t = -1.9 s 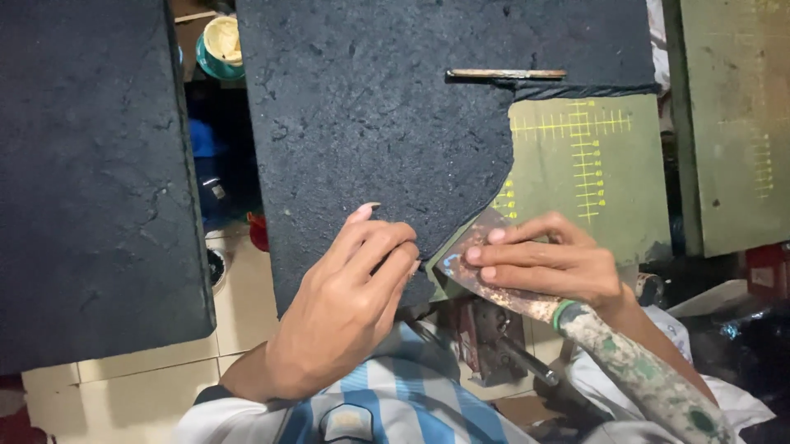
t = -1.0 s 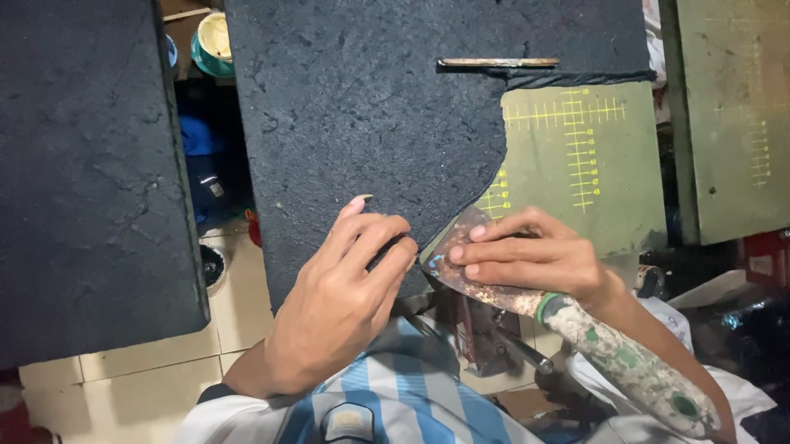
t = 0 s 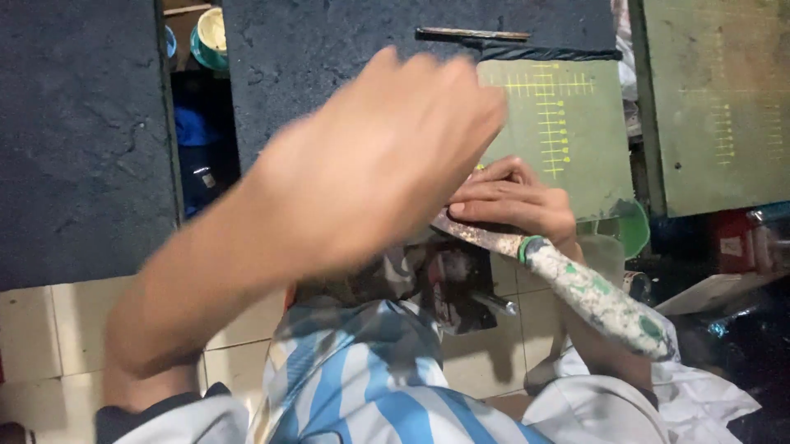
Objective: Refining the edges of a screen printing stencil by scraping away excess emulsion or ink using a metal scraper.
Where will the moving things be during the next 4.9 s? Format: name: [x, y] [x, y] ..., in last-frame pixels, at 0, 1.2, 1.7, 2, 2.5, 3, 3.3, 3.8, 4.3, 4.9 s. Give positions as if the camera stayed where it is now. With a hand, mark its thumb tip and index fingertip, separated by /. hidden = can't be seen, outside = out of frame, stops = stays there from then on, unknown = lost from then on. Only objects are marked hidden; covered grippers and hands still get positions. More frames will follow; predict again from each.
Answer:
metal scraper with a green and white handle: [535, 253] [505, 256] [533, 243] [501, 258] [508, 262] [484, 270] [504, 256] [479, 270] [492, 271] [516, 255]
left hand: [435, 134]/[437, 159] [421, 169]/[440, 165] [427, 173]/[436, 153] [423, 166]/[441, 153] [421, 168]/[440, 154] [418, 170]/[439, 153] [434, 156]/[435, 149] [414, 175]/[438, 152] [411, 175]/[438, 153] [436, 144]/[434, 137]
right hand: [470, 219]/[450, 205] [436, 219]/[427, 205] [465, 227]/[446, 209] [433, 227]/[427, 209] [439, 232]/[431, 212] [423, 229]/[415, 210] [440, 227]/[425, 206] [415, 224]/[410, 211] [423, 232]/[420, 214] [445, 233]/[427, 215]

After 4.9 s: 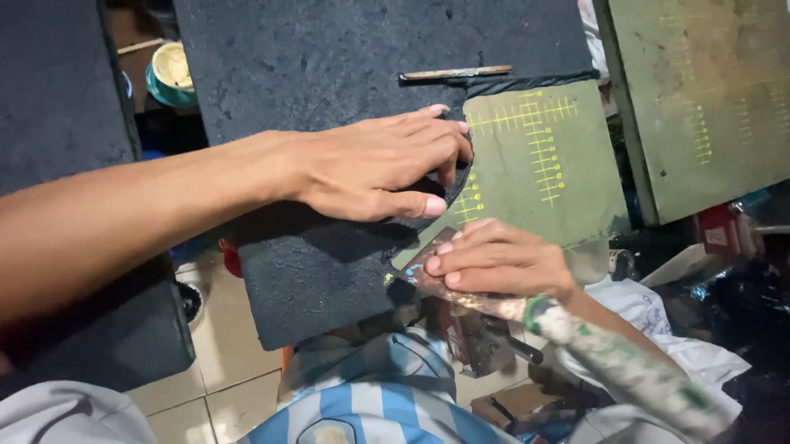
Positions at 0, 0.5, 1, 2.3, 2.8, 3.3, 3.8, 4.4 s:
metal scraper with a green and white handle: [543, 317] [568, 326] [530, 308] [507, 328] [516, 334] [513, 335] [496, 332] [497, 334]
left hand: [445, 208]/[436, 191] [447, 185]/[452, 174] [435, 212]/[450, 212] [448, 212]/[431, 209] [446, 211]/[431, 210] [446, 207]/[429, 209] [450, 200]/[437, 206] [450, 200]/[431, 206]
right hand: [466, 297]/[444, 280] [465, 308]/[466, 280] [452, 271]/[447, 259] [420, 284]/[423, 275] [428, 289]/[431, 277] [430, 297]/[421, 281] [423, 283]/[419, 271] [427, 280]/[426, 274]

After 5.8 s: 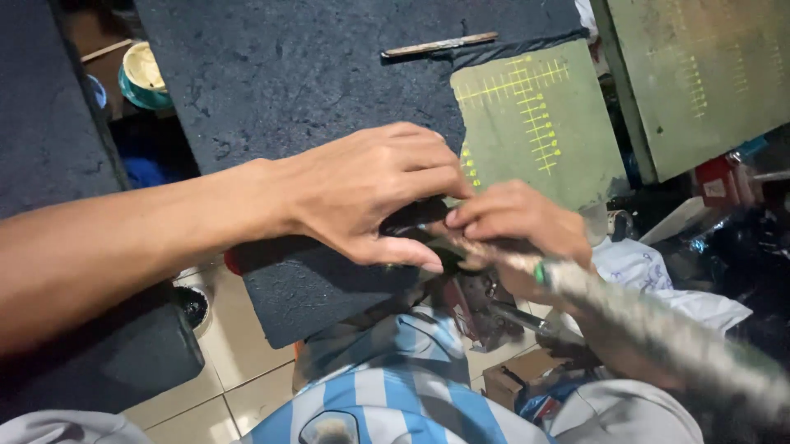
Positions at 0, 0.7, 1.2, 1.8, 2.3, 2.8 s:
metal scraper with a green and white handle: [553, 275] [491, 76] [475, 71] [456, 111] [465, 80] [526, 18]
left hand: [431, 277]/[447, 207] [445, 117]/[406, 134] [449, 99]/[401, 123] [424, 93]/[392, 118] [444, 95]/[407, 119] [446, 118]/[413, 131]
right hand: [498, 262]/[471, 236] [622, 321]/[596, 401] [718, 434]/[715, 399] [370, 402]/[340, 380] outside [515, 182]/[584, 52]

